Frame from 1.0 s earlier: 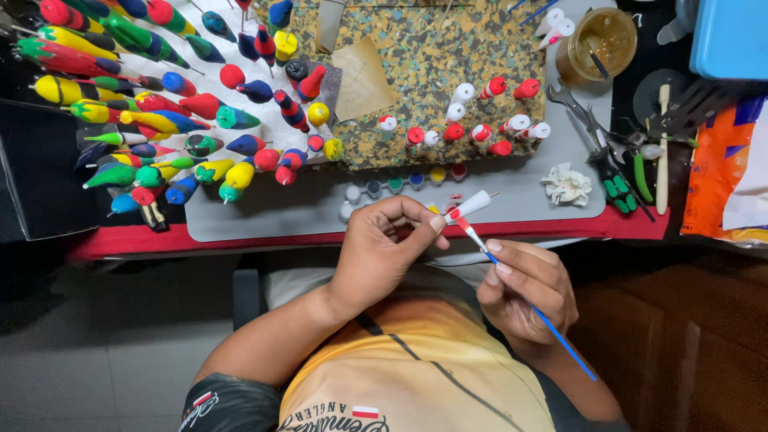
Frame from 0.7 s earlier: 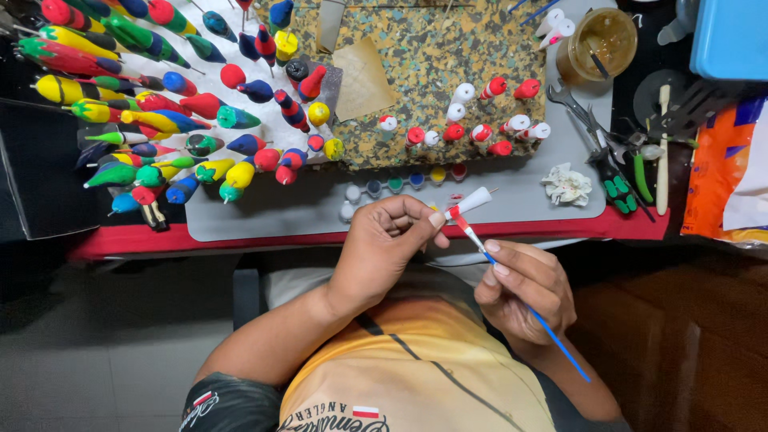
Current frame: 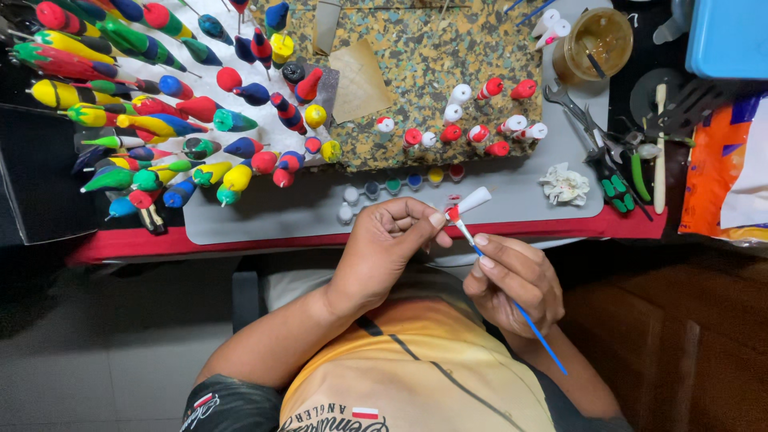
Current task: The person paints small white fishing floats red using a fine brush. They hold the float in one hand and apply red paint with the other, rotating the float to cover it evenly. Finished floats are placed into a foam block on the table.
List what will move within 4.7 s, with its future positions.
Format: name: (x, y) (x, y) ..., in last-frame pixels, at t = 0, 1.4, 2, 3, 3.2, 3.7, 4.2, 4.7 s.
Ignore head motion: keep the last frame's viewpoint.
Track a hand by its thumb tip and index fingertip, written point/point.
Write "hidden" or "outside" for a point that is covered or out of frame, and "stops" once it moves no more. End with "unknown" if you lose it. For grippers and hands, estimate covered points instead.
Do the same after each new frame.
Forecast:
blue-handled paintbrush: (510, 294) (515, 299) (513, 297) (495, 294) stops
right hand: (475, 265)/(483, 269) (481, 266)/(487, 271) (480, 263)/(486, 267) (465, 272)/(470, 271) (455, 273)/(462, 272) (450, 270)/(457, 267) (452, 277)/(464, 273) (451, 279)/(461, 271)

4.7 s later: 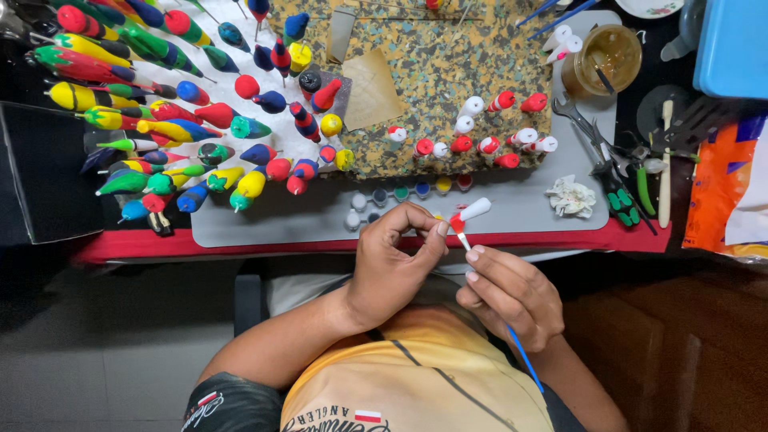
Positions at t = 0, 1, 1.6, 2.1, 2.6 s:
white and red fishing float: (470, 212) (472, 214) (448, 215) (435, 206) (436, 205)
blue-handled paintbrush: (499, 308) (493, 306) (551, 244) (494, 228) (487, 231)
left hand: (444, 229)/(443, 239) (443, 222)/(444, 232) (424, 228)/(430, 233) (416, 224)/(423, 225) (417, 222)/(424, 226)
right hand: (457, 291)/(467, 283) (453, 289)/(462, 284) (508, 241)/(520, 235) (473, 232)/(472, 218) (467, 233)/(465, 223)

